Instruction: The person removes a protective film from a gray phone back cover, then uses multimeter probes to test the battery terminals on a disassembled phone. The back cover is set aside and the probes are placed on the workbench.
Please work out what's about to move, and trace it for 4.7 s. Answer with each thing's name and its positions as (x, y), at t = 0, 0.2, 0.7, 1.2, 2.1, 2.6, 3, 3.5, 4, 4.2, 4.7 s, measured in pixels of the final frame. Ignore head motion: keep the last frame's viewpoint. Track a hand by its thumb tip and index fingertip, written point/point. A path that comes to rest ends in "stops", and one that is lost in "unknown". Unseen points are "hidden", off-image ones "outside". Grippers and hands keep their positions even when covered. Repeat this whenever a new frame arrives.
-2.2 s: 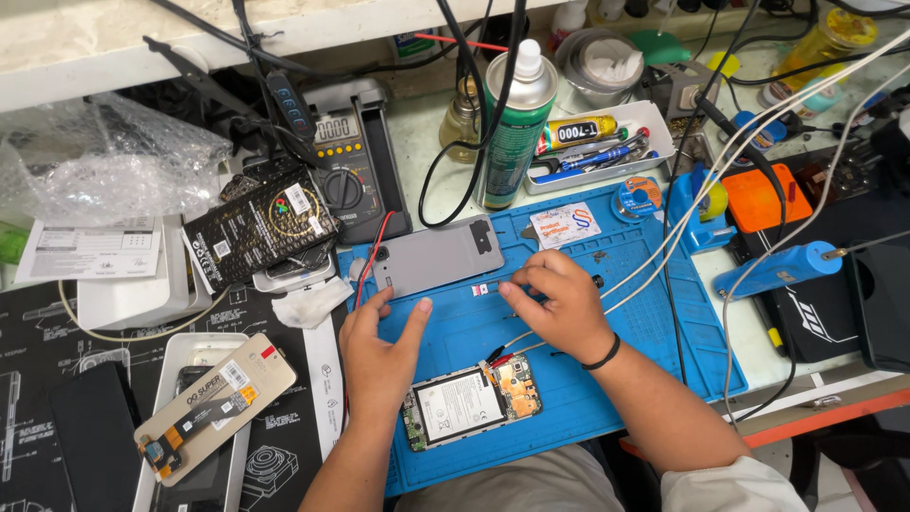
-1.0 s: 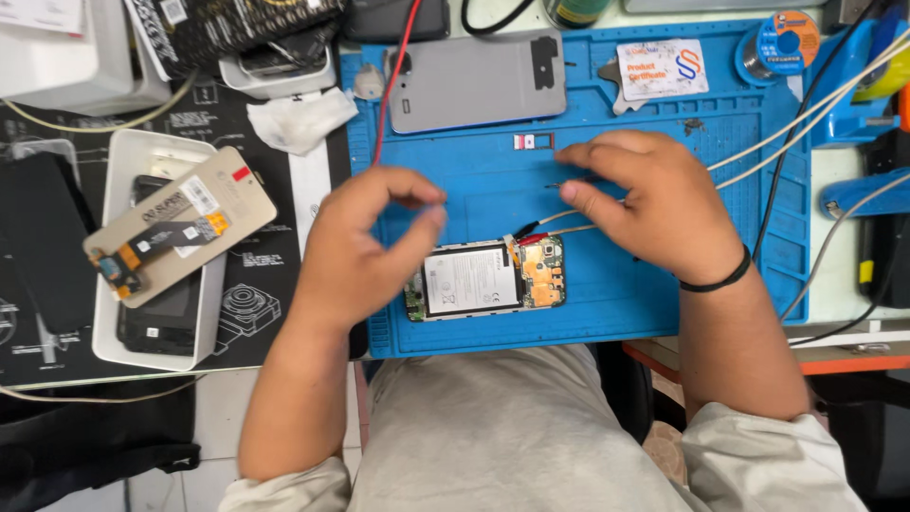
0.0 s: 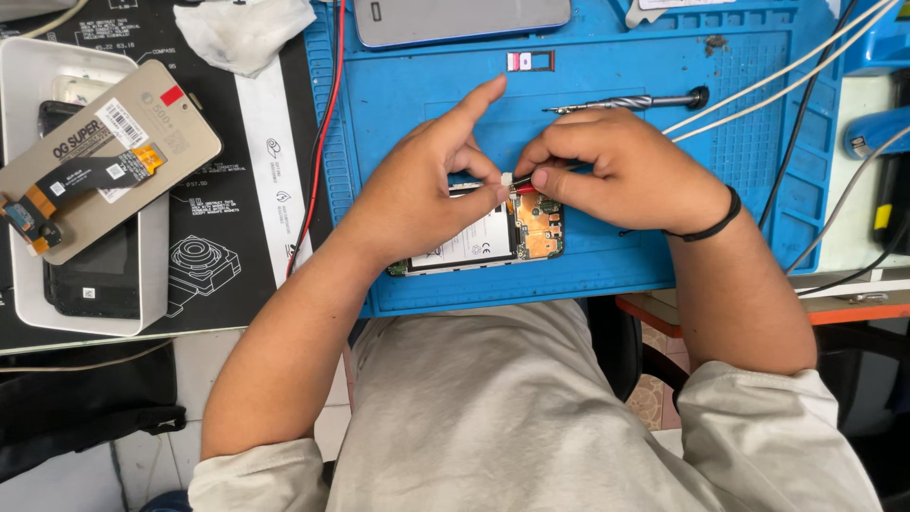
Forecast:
left hand: (505, 197)/(501, 82) (505, 197)/(501, 82) (493, 190)/(497, 89) (489, 195)/(487, 156) (502, 209)/(495, 169) (504, 210)/(495, 170) (505, 210)/(496, 170) (506, 224)/(490, 194) stops
right hand: (536, 183)/(526, 175) (535, 184)/(527, 174) (534, 175)/(527, 166) (536, 179)/(526, 166) (535, 177)/(524, 166) (533, 176)/(523, 165) (538, 178)/(525, 167) (545, 193)/(532, 183) (553, 197)/(541, 189) (554, 198)/(543, 190) (545, 196)/(532, 181)

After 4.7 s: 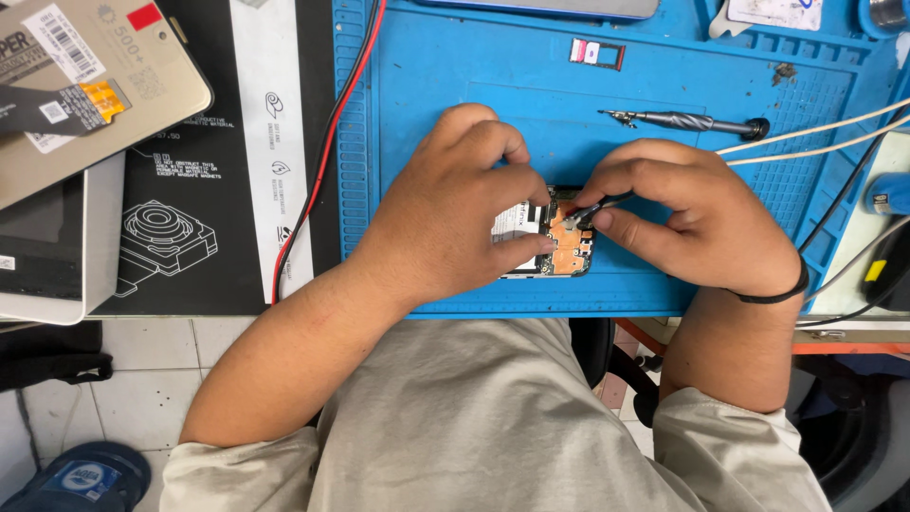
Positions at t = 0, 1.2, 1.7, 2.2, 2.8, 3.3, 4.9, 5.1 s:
white power leads with red and black alligator clips: (587, 212) (592, 199) (632, 223) (616, 219) (624, 213) (618, 213) (709, 247) (709, 247)
left hand: (548, 247)/(538, 211) (552, 225)/(552, 173) (538, 230)/(538, 178) (516, 207)/(514, 158) (525, 199)/(523, 147) (526, 202)/(520, 149) (476, 165)/(463, 116) (473, 149)/(472, 115)
right hand: (596, 221)/(586, 203) (585, 200)/(572, 183) (578, 212)/(563, 190) (567, 212)/(562, 182) stops

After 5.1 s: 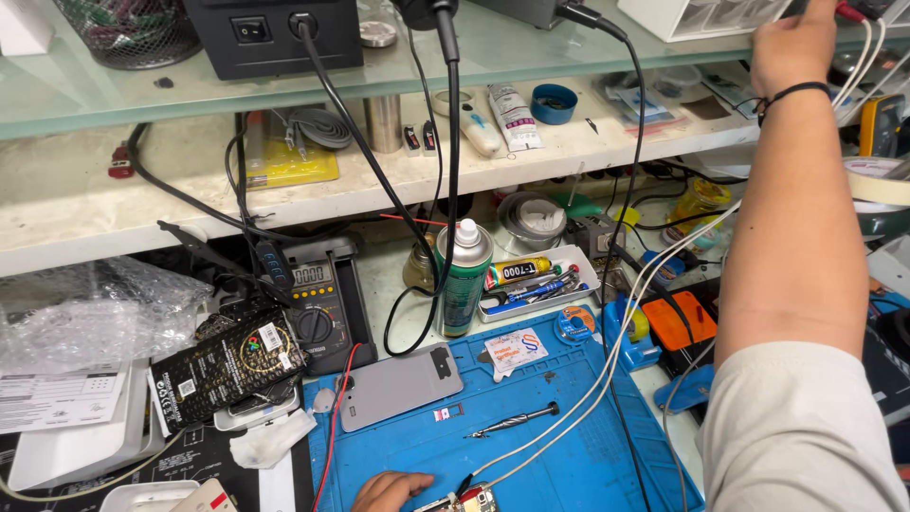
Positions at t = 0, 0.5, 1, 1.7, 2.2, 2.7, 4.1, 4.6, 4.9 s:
left hand: (436, 498)/(431, 476) (439, 505)/(426, 479) (424, 496)/(426, 480) (421, 498)/(426, 479) outside/(428, 477) (460, 496)/(447, 462) (457, 509)/(448, 497) (462, 501)/(453, 492) (462, 503)/(454, 494)
right hand: (784, 26)/outside (760, 35)/(778, 9) (764, 34)/(779, 15) (759, 33)/(784, 20) unknown

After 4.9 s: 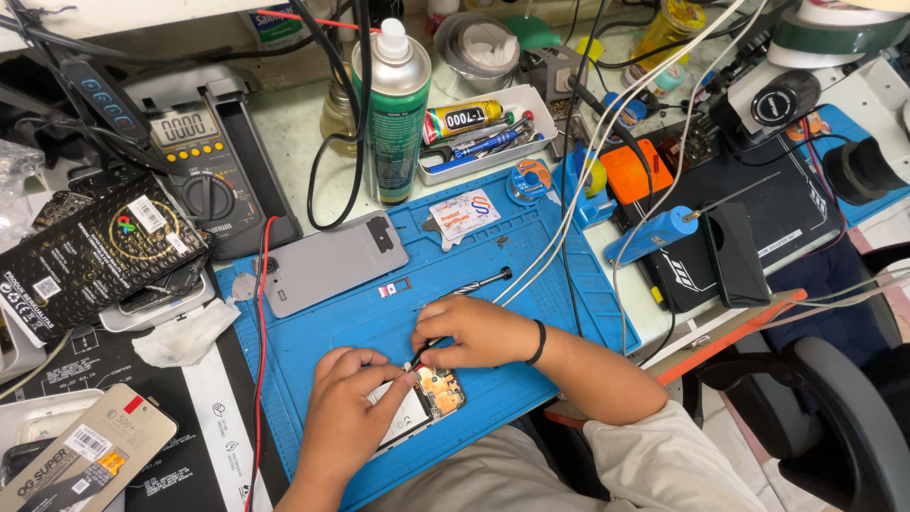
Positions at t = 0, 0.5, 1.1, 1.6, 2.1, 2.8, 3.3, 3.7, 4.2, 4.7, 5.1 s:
right hand: (426, 366)/(420, 353) (426, 362)/(423, 354) (425, 364)/(423, 355) (427, 368)/(422, 356) (427, 366)/(422, 357) (427, 364)/(420, 354) (432, 369)/(429, 361) (431, 367)/(425, 360) (432, 366)/(427, 361) (441, 367)/(434, 358) (443, 377)/(430, 359)

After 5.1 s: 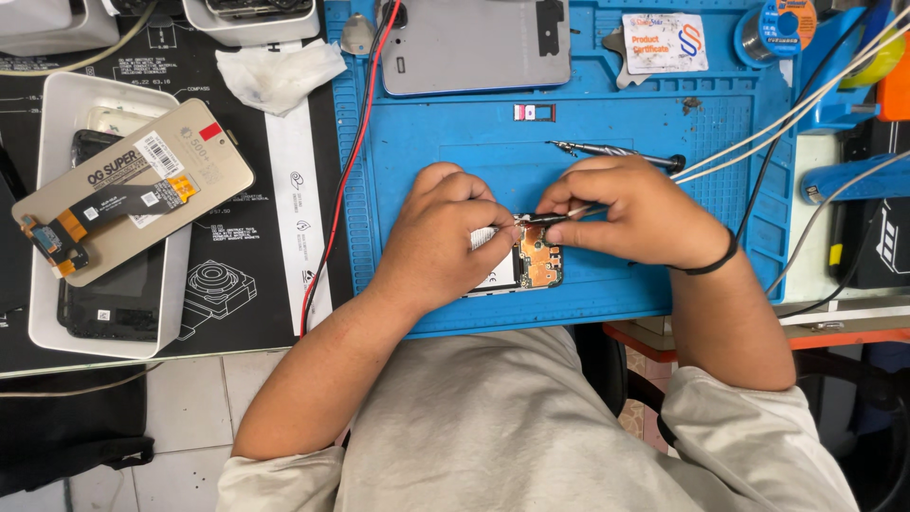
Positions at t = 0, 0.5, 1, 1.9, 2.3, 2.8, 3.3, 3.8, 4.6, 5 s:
white power leads with red and black alligator clips: (543, 219) (545, 211) (547, 216) (560, 154) (550, 161) stops
red multimeter probe: hidden hidden hidden hidden hidden hidden (375, 412) (494, 389) (411, 241) (431, 226)
black multimeter probe: hidden hidden hidden hidden hidden hidden (425, 437) (549, 389) (566, 267) (553, 282)
left hand: (515, 235)/(508, 231) (512, 235)/(508, 231) (515, 235)/(512, 229) (515, 230)/(506, 219) (415, 382)/(403, 349) (321, 376)/(323, 368) outside/(200, 472) (526, 405)/(557, 360) (476, 248)/(447, 230) (489, 229)/(460, 220)
right hand: (551, 238)/(544, 210) (561, 212)/(558, 192) (546, 241)/(537, 216) (574, 175)/(577, 130) (594, 290)/(580, 249) (425, 455)/(397, 419) (407, 460)/(406, 440) (538, 371)/(514, 326) (514, 237)/(522, 219) (507, 247)/(508, 230)

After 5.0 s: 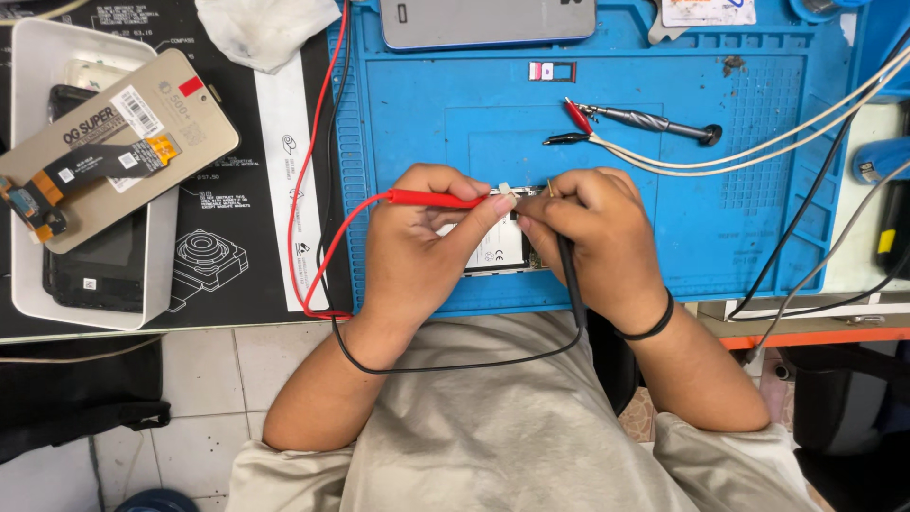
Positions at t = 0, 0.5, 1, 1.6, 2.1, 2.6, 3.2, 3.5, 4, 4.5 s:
black multimeter probe: (569, 267) (556, 276) (569, 275) (604, 234) stops
right hand: (520, 225)/(523, 207) (516, 229)/(515, 212) (528, 229)/(521, 206) (538, 214)/(557, 204) (539, 218)/(557, 210) stops

